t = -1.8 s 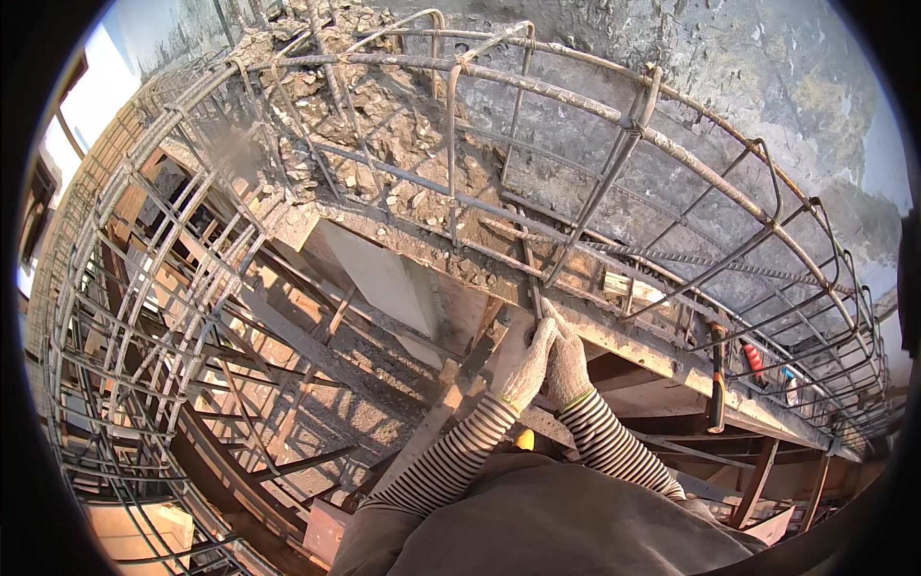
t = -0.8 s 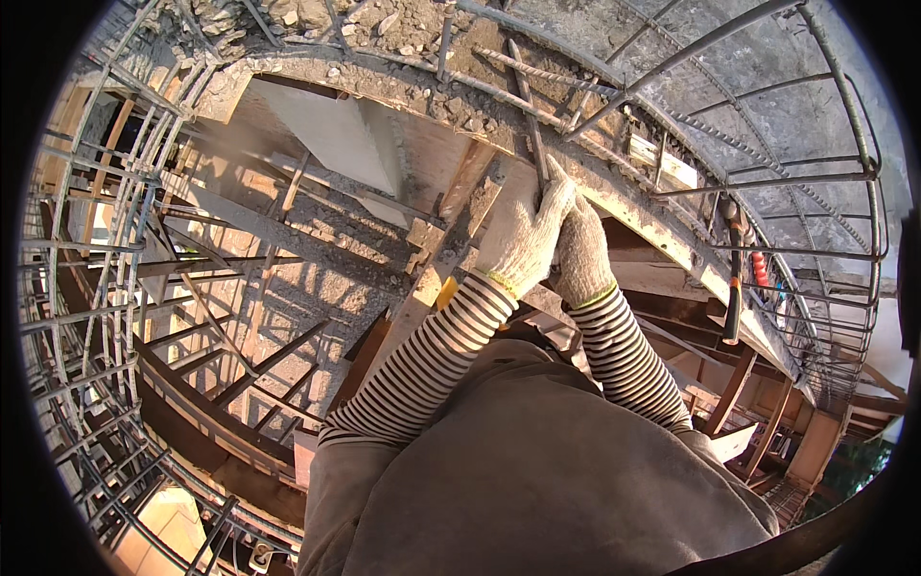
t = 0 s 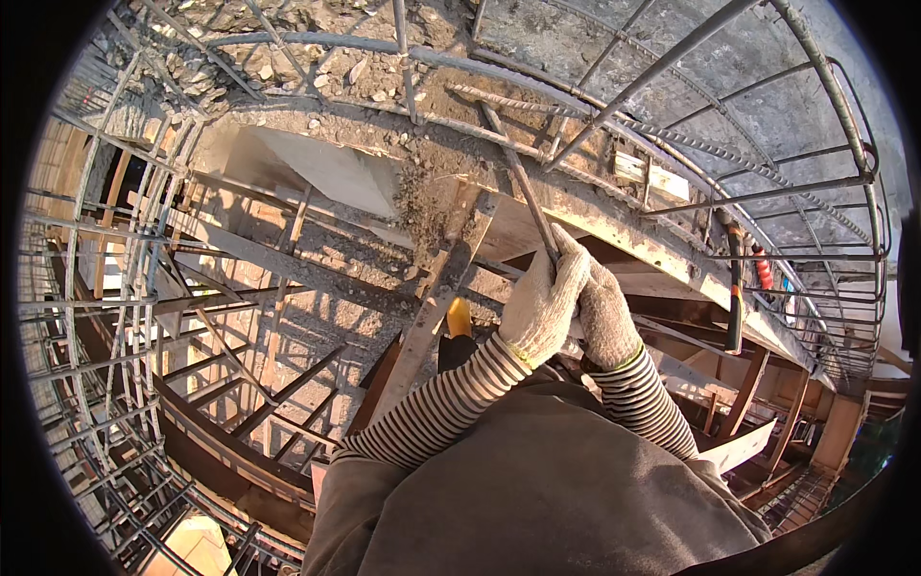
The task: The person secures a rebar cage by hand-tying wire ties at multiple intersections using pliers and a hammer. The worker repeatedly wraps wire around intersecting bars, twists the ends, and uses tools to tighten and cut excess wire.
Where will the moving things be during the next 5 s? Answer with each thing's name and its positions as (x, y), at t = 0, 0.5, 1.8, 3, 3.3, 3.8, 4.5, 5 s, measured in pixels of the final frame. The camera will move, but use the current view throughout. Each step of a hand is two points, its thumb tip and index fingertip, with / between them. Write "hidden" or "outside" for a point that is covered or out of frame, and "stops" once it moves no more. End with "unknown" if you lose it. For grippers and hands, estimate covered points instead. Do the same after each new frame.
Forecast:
steel chisel rod: (528, 197) (525, 183) (465, 186) (442, 164) (455, 151) (434, 158) (422, 148) (419, 161)
ball-peen hammer: (737, 271) (737, 271) (736, 262) (442, 481) (478, 327) (445, 452) (447, 376) (518, 353)
left hand: (575, 263)/(568, 253) (556, 233)/(555, 226) (459, 185)/(500, 200) (438, 135)/(467, 152) (454, 122)/(481, 148) (438, 128)/(469, 147) (437, 125)/(464, 148) (428, 149)/(446, 160)
right hand: (566, 255)/(551, 228) (549, 251)/(539, 216) (728, 275)/(760, 266) (476, 498)/(462, 454) (495, 387)/(484, 351) (479, 446)/(464, 397) (472, 415)/(473, 354) (517, 402)/(522, 354)

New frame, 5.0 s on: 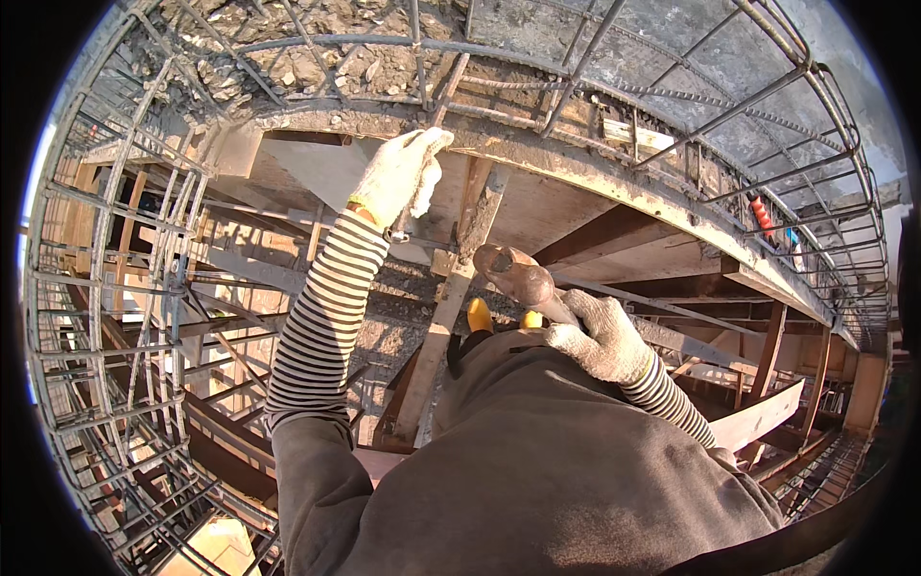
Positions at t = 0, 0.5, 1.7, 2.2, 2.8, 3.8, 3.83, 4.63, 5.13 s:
steel chisel rod: (429, 141) (425, 143) (421, 135) (419, 125) (416, 124) (403, 127) (411, 122) (400, 126) (488, 74)
ball-peen hammer: (540, 295) (496, 335) (430, 406) (411, 286) (405, 276) (560, 275) (566, 273) (451, 233) (557, 251)
left hand: (436, 128)/(452, 140) (434, 126)/(454, 143) (437, 120)/(446, 138) (433, 110)/(442, 132) (432, 106)/(447, 127) (345, 118)/(340, 100) (337, 122)/(330, 105) (283, 209)/(316, 177) (398, 167)/(465, 151)
right hand: (545, 339)/(544, 301) (520, 369)/(528, 317) (466, 383)/(471, 334) (448, 327)/(468, 279) (440, 323)/(470, 276) (558, 308)/(540, 292) (551, 304)/(530, 289) (464, 253)/(443, 268) (555, 270)/(548, 280)

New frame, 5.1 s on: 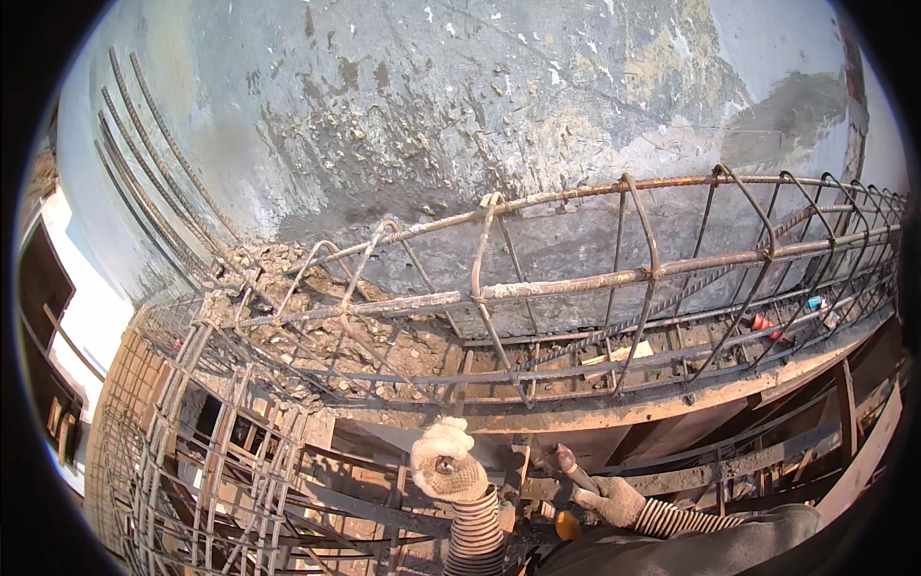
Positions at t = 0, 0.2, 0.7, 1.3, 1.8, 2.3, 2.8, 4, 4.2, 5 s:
steel chisel rod: (456, 405) (494, 419) (542, 436) (527, 425) (492, 411) (491, 401) (500, 402) (518, 433) (520, 433) (489, 457)
ball-peen hammer: (580, 477) (615, 483) (655, 506) (675, 489) (710, 426) (688, 403) (600, 428) (615, 486) (662, 518) (651, 468)
left hand: (413, 472)/(456, 452) (523, 454)/(527, 455) (636, 444)/(614, 453) (612, 408)/(589, 432) (541, 358)/(528, 395) (545, 352)/(532, 379) (554, 370)/(537, 380) (573, 441)/(567, 441) (579, 438)/(569, 440) (546, 491)/(534, 491)
right hand: (575, 493)/(582, 498) (617, 503)/(619, 499) (661, 520)/(675, 505) (676, 507)/(688, 494) (709, 458)/(697, 462) (689, 439)/(657, 451) (601, 459)/(602, 473) (605, 522)/(599, 497) (608, 519)/(605, 505) (619, 497)/(620, 488)

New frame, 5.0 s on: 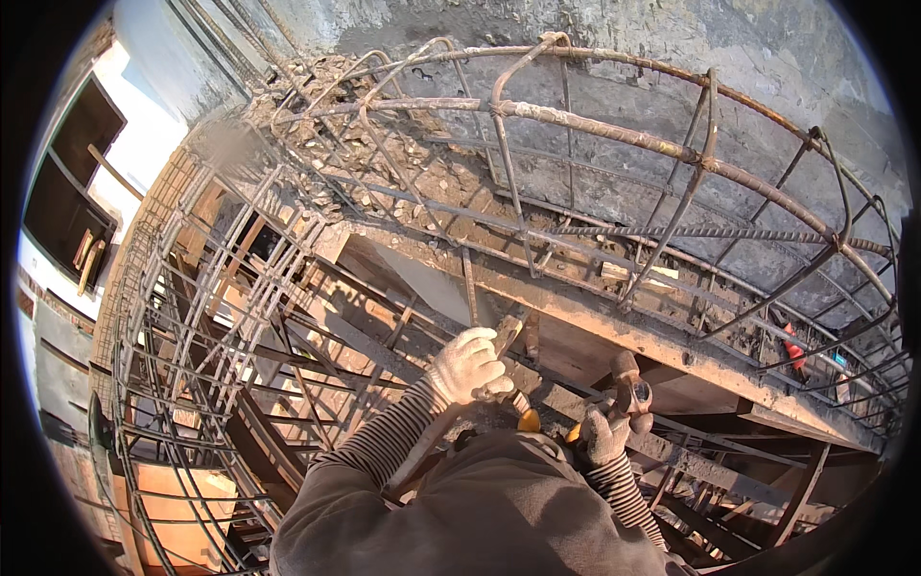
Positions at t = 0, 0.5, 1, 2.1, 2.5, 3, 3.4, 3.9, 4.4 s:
steel chisel rod: (473, 314) (457, 317) (425, 307) (427, 253) (405, 304) (496, 323) (509, 314) (512, 310) (514, 305)
ball-peen hammer: (623, 406) (626, 419) (622, 446) (634, 455) (619, 445) (596, 439) (635, 466) (616, 440) (593, 419)
left hand: (514, 375)/(503, 370) (431, 365)/(456, 349) (369, 335)/(395, 346) (359, 283)/(357, 283) (328, 358)/(353, 349) (532, 375)/(517, 361) (556, 342)/(536, 338) (557, 336)/(547, 332) (566, 326)/(551, 327)
right hand: (581, 419)/(586, 409) (606, 437)/(614, 442) (617, 463)/(627, 452) (640, 466)/(646, 456) (613, 463)/(635, 452) (589, 454)/(610, 440) (594, 452)/(609, 433) (598, 430)/(616, 415) (590, 419)/(608, 410)

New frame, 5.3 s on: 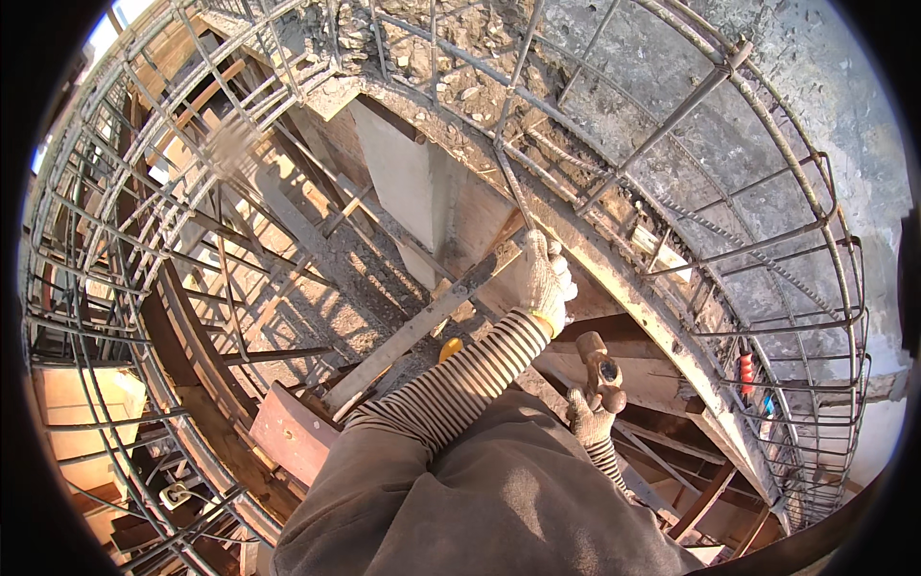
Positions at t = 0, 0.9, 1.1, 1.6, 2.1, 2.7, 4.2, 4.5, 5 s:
steel chisel rod: (528, 220) (535, 221) (521, 208) (518, 226) (466, 242) (442, 232) (500, 215) (446, 208) (492, 213)
ball-peen hammer: (597, 383) (586, 347) (586, 354) (606, 361) (602, 358) (588, 360) (529, 357) (538, 375) (545, 378)
left hand: (535, 229)/(559, 244) (564, 233)/(548, 262) (566, 238)/(542, 228) (544, 277)/(546, 272) (485, 296)/(474, 283) (479, 270)/(466, 261) (531, 253)/(507, 248) (480, 234)/(467, 231) (525, 244)/(510, 239)
right hand: (570, 390)/(581, 386) (553, 344)/(544, 360) (556, 344)/(549, 363) (575, 352)/(569, 370) (568, 352)/(563, 375) (553, 355)/(553, 374) (511, 370)/(516, 359) (524, 391)/(533, 383) (526, 395)/(538, 377)

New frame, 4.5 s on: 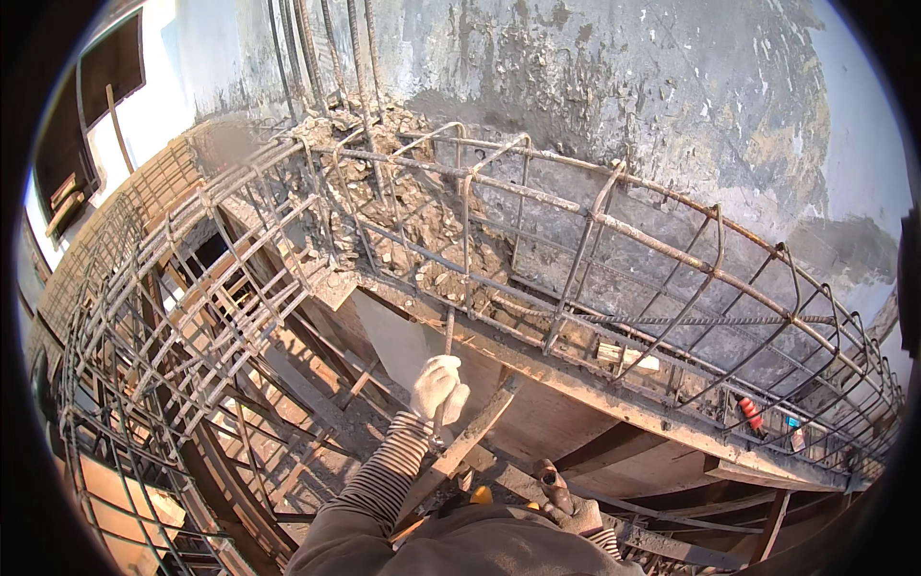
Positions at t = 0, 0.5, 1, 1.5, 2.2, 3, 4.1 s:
steel chisel rod: (445, 374) (484, 372) (471, 376) (454, 381) (488, 367) (478, 372) (472, 369)
ball-peen hammer: (555, 492) (561, 492) (569, 496) (583, 486) (608, 512) (559, 485) (545, 470)
left hand: (475, 390)/(464, 389) (516, 389)/(502, 389) (500, 393)/(486, 393) (486, 402)/(471, 397) (524, 375)/(510, 382) (513, 383)/(499, 389) (509, 376)/(490, 379)
right hand: (545, 508)/(554, 500) (546, 509)/(556, 494) (553, 509)/(564, 505) (566, 497)/(570, 505) (558, 499)/(566, 497) (534, 496)/(536, 486) (521, 475)/(520, 460)

